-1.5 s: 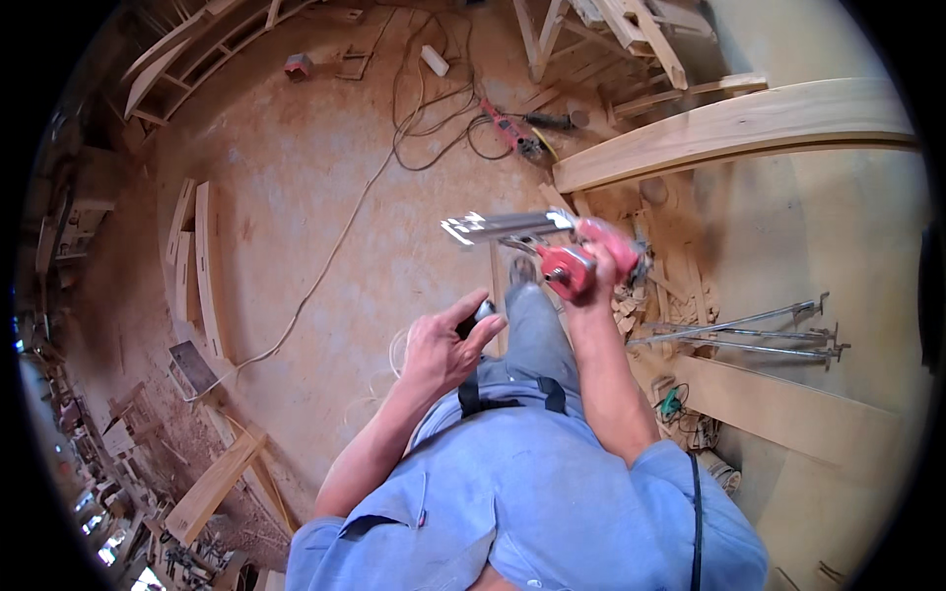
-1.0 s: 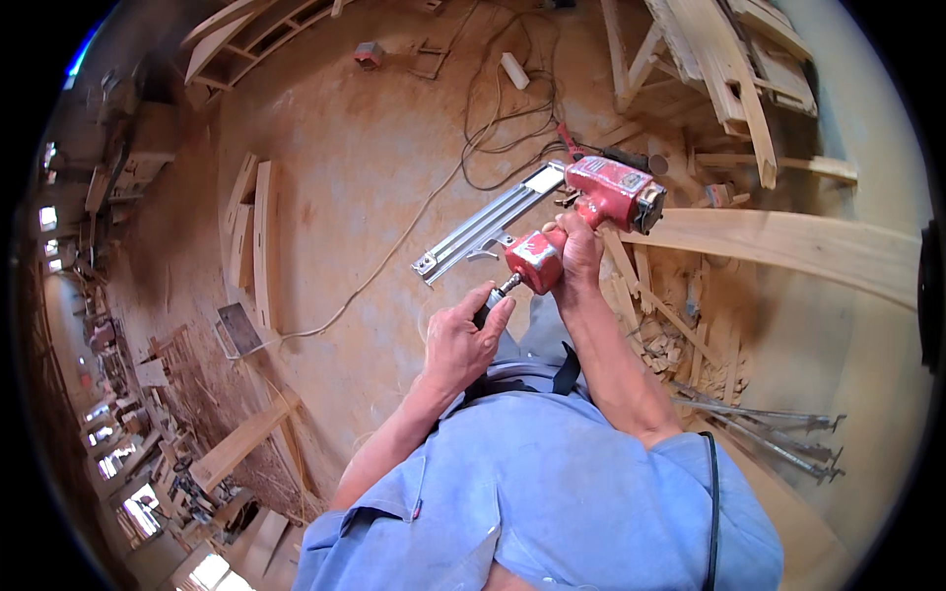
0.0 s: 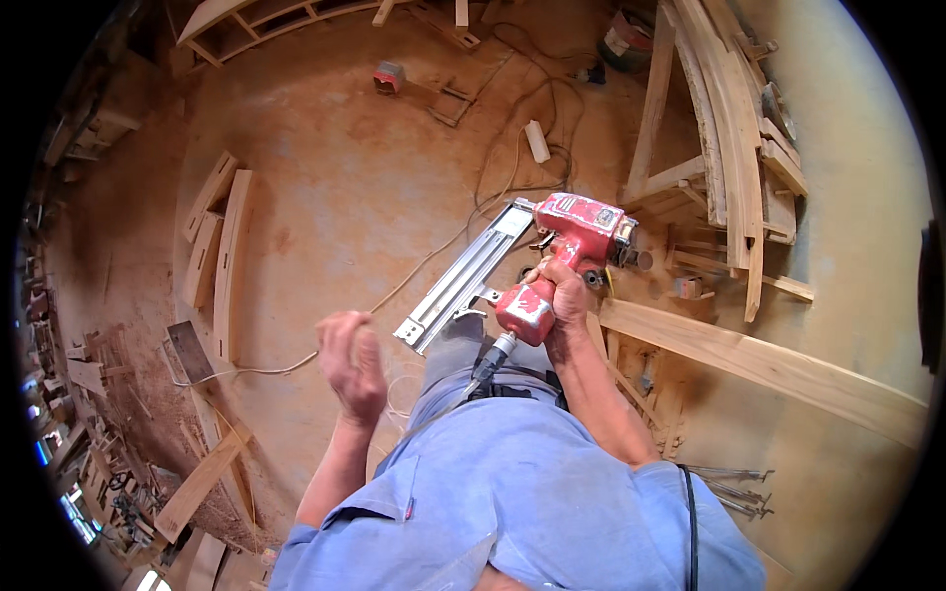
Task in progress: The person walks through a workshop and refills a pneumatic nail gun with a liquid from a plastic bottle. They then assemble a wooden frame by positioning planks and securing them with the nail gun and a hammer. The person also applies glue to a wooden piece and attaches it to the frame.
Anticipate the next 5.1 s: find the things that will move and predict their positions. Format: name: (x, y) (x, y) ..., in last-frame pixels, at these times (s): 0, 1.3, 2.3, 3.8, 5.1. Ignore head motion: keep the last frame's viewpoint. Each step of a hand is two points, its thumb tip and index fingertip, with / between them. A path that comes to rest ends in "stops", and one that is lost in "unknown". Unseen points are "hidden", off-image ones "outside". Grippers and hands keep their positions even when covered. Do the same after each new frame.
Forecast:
red pneumatic nail gun: (544, 259) (523, 140) (476, 217) (509, 347) (596, 52)
translucent air hose: (443, 409) (501, 329) (255, 323) (323, 67) outside
long wooden board with a thin raised strip: (742, 133) (742, 133) (742, 133) (742, 133) (603, 22)
left hand: (372, 330)/(375, 315) (391, 288)/(413, 280) (219, 385)/(211, 365) outside (574, 33)/(633, 45)
right hand: (546, 266)/(541, 268) (519, 156)/(525, 166) (480, 204)/(479, 205) (519, 344)/(545, 347) (557, 6)/(571, 46)

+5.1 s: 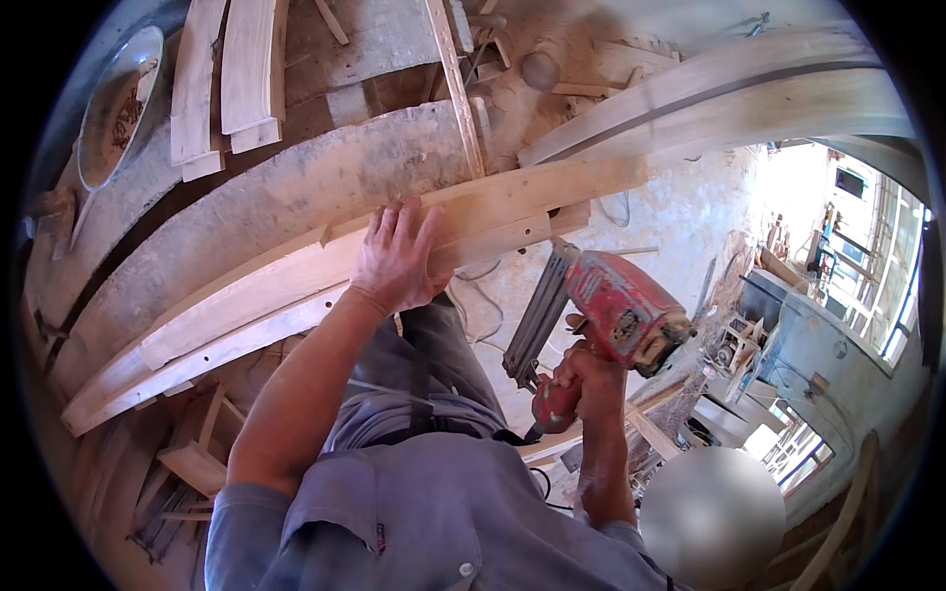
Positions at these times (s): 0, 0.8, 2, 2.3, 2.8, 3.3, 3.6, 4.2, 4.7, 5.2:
red pneumatic nail gun: (594, 325) (572, 320) (466, 409) (413, 433) (525, 381) (532, 361) (481, 348) (472, 363) (472, 375) (498, 389)
translucent air hose: (429, 402) (430, 375) (283, 415) (249, 422) (288, 409) (306, 391) (292, 389) (317, 384) (299, 381) (294, 382)
long wooden board with a thin raised strip: (399, 236) (390, 226) (218, 316) (153, 354) (149, 338) (158, 277) (128, 261) (130, 229) (161, 211) (158, 235)
left hand: (442, 268)/(436, 208) (441, 276)/(435, 213) (270, 278)/(276, 263) (212, 303)/(219, 289) (197, 354)/(168, 285) (224, 330)/(202, 239) (224, 317)/(206, 220) (219, 329)/(200, 229) (222, 327)/(202, 238) (224, 317)/(201, 233)
right hand: (571, 355)/(574, 328) (547, 362)/(548, 345) (449, 429)/(464, 382) (389, 460)/(401, 413) (494, 405)/(507, 366) (496, 394)/(499, 366) (454, 389)/(458, 396) (431, 410)/(441, 384) (427, 426)/(438, 398) (441, 443)/(449, 421)

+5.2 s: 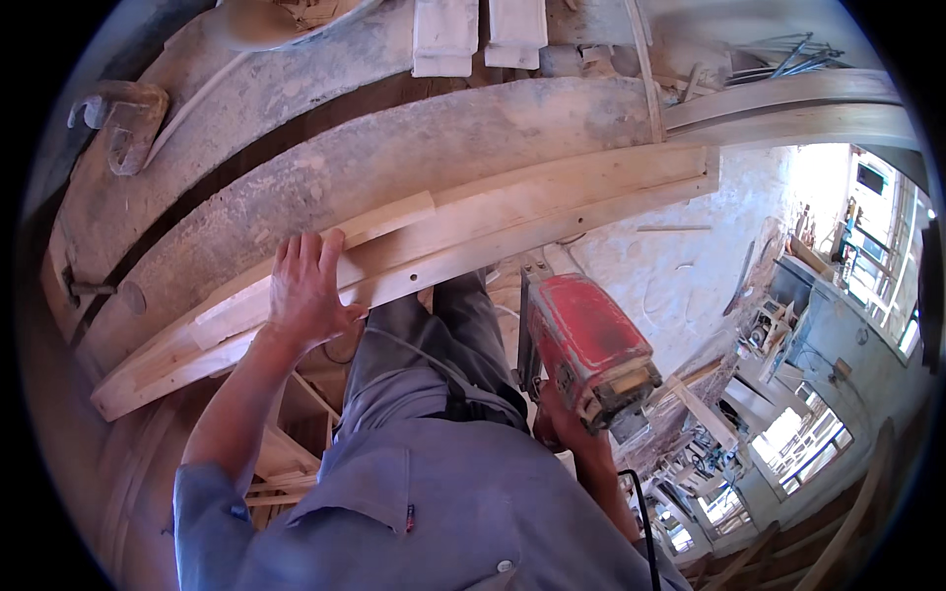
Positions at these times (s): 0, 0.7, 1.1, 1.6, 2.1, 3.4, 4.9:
red pneumatic nail gun: (579, 352) (637, 329) (712, 280) (639, 298) (397, 294) (431, 366) (310, 370)
translucent air hose: (421, 355) (407, 386) (414, 373) (427, 429) (479, 411) (275, 401) (238, 389)
long wooden board with a thin raised strip: (362, 248) (324, 313) (321, 332) (340, 383) (340, 383) (278, 224) (201, 261)
left hand: (355, 306)/(342, 237) (370, 295)/(353, 227) (374, 254)/(350, 199) (441, 391)/(412, 383) (474, 400)/(448, 398) (268, 216)/(274, 214) (215, 302)/(196, 260)
right hand: (540, 391)/(544, 376) (614, 339)/(606, 358) (702, 293)/(704, 276) (610, 329)/(606, 332) (416, 328)/(430, 331) (413, 383)/(432, 336) (293, 397)/(295, 392)

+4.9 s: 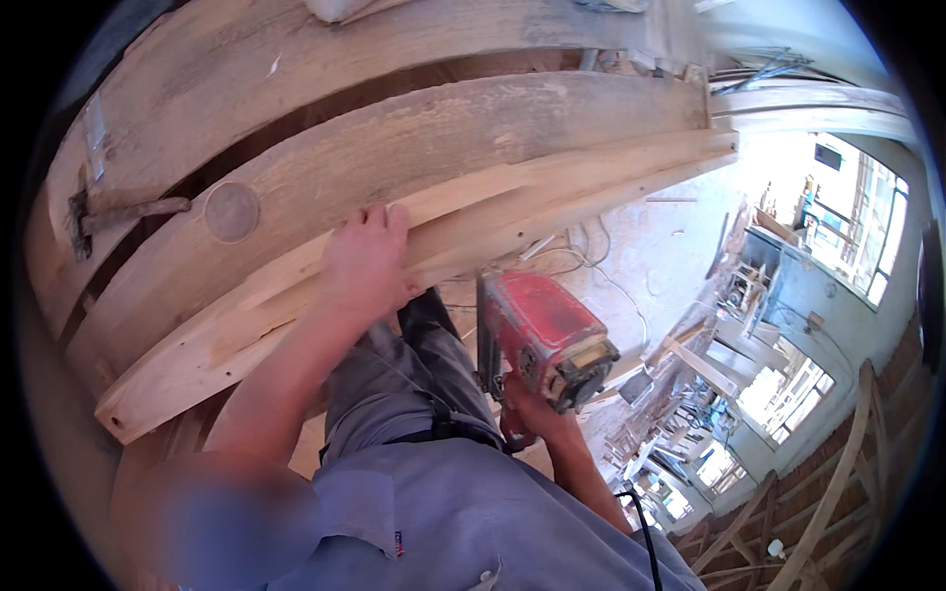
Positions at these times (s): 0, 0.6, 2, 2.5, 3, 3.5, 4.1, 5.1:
red pneumatic nail gun: (535, 343) (569, 365) (414, 405) (395, 394) (353, 427) (290, 440) (290, 440) (439, 417)
translucent air hose: (414, 387) (411, 401) (319, 466) (299, 462) hidden hidden hidden hidden
long wooden board with a thin raised strip: (421, 225) (415, 229) (218, 332) (221, 322) (231, 317) (250, 300) (244, 307) (225, 325)
left hand: (410, 279)/(392, 224) (414, 270)/(398, 218) (244, 358)/(209, 300) (254, 340)/(230, 304) (249, 356)/(231, 305) (243, 365)/(228, 295) (241, 367)/(223, 297) (254, 351)/(241, 301)
right hand: (511, 375)/(511, 370) (541, 398)/(543, 374) (390, 442)/(390, 442) (370, 437)/(372, 445) (339, 455)/(347, 441) (319, 479)/(331, 430) (322, 482)/(329, 428) (379, 461)/(389, 452)

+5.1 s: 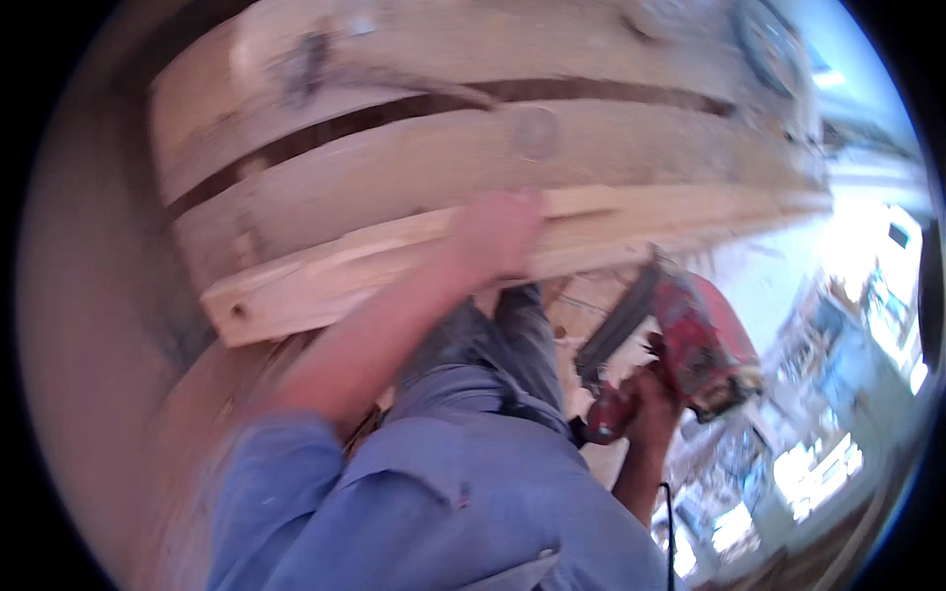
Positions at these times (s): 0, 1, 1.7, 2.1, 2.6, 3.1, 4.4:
red pneumatic nail gun: (673, 347) (262, 215) (202, 245) (222, 245) (229, 268) stops
translucent air hose: hidden (298, 485) (252, 436) (291, 396) (329, 402) (280, 395) (280, 395)
long wooden board with a thin raised strip: (495, 229) (485, 286) stops
left hand: (524, 261)/(531, 212) (277, 341)/(299, 346) (176, 280)/(173, 273) (197, 314)/(181, 300) (299, 356)/(280, 349) (529, 409)/(523, 403) (512, 428)/(508, 419)
right hand: (640, 370)/(645, 366) (255, 215)/(257, 204) (536, 375)/(533, 350) (597, 424)/(598, 408) (623, 365)/(621, 349) (632, 307)/(622, 292) (632, 356)/(619, 345)

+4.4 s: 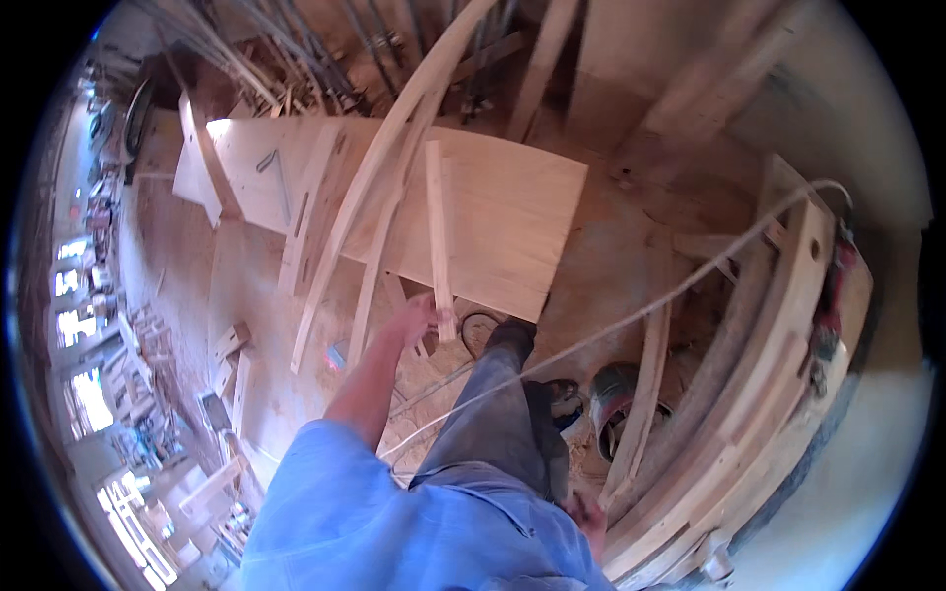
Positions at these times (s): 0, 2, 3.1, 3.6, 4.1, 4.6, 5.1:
short wooden strip with drilled holes: (439, 239) (749, 341) (796, 312) (787, 336) (734, 265) (801, 463) (690, 556)
left hand: (457, 316)/(453, 304) (778, 249)/(784, 221) (777, 280)/(776, 221) (780, 268)/(784, 228) (826, 233)/(818, 215) (798, 494)/(812, 485) (687, 563)/(703, 548)
right hand: (567, 505)/(572, 490) (696, 440)/(725, 447) (688, 454)/(708, 455) (698, 442)/(717, 440) (670, 446)/(695, 448) (472, 496)/(484, 495) (409, 436)/(409, 433)

